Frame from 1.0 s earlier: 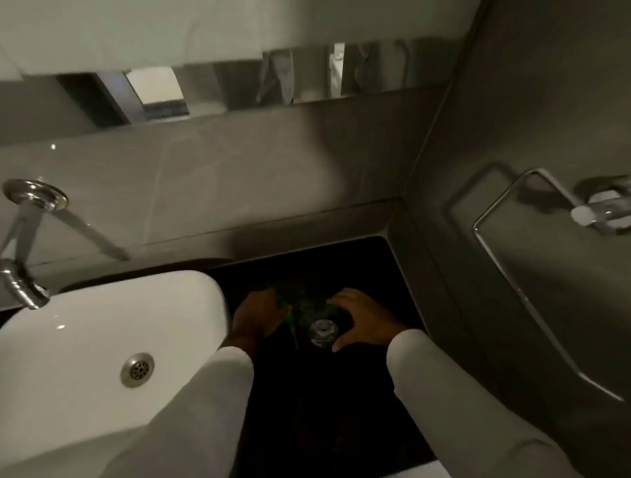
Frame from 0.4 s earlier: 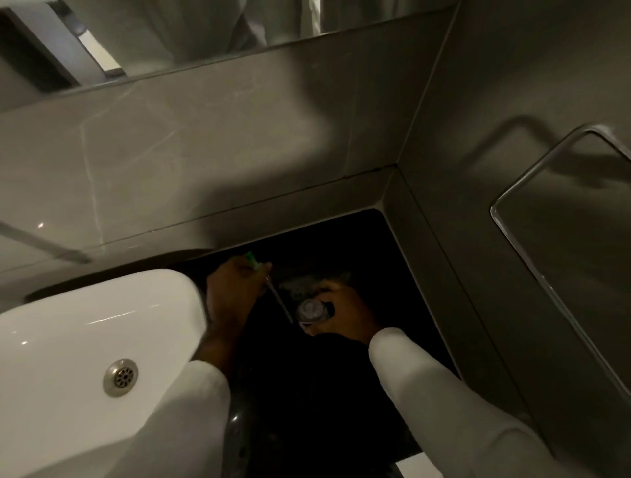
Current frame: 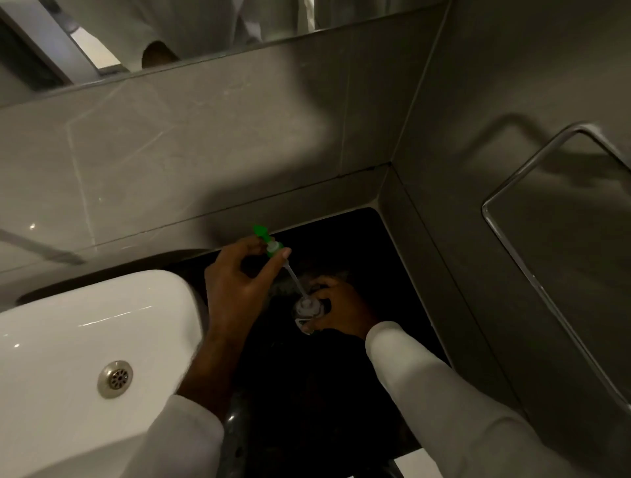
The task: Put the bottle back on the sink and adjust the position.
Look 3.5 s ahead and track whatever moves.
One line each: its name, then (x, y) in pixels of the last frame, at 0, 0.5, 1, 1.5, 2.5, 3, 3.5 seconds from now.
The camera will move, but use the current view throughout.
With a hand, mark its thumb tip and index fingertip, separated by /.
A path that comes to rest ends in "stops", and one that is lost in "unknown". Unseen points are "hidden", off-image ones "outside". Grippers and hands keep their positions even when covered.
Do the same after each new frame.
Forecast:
green pump lid with dip tube: (274, 248) (303, 287) (307, 294) (306, 297) stops
left hand: (285, 251)/(271, 241) (308, 301)/(303, 282) (308, 306)/(303, 283) (311, 312)/(298, 268) (305, 307)/(298, 298) (307, 310)/(300, 292) (299, 293)/(307, 286)
right hand: (305, 328)/(308, 303) (307, 322)/(310, 299) (306, 322)/(313, 281) (305, 319)/(312, 285) (301, 319)/(309, 281) (304, 322)/(305, 298) (301, 323)/(303, 299)

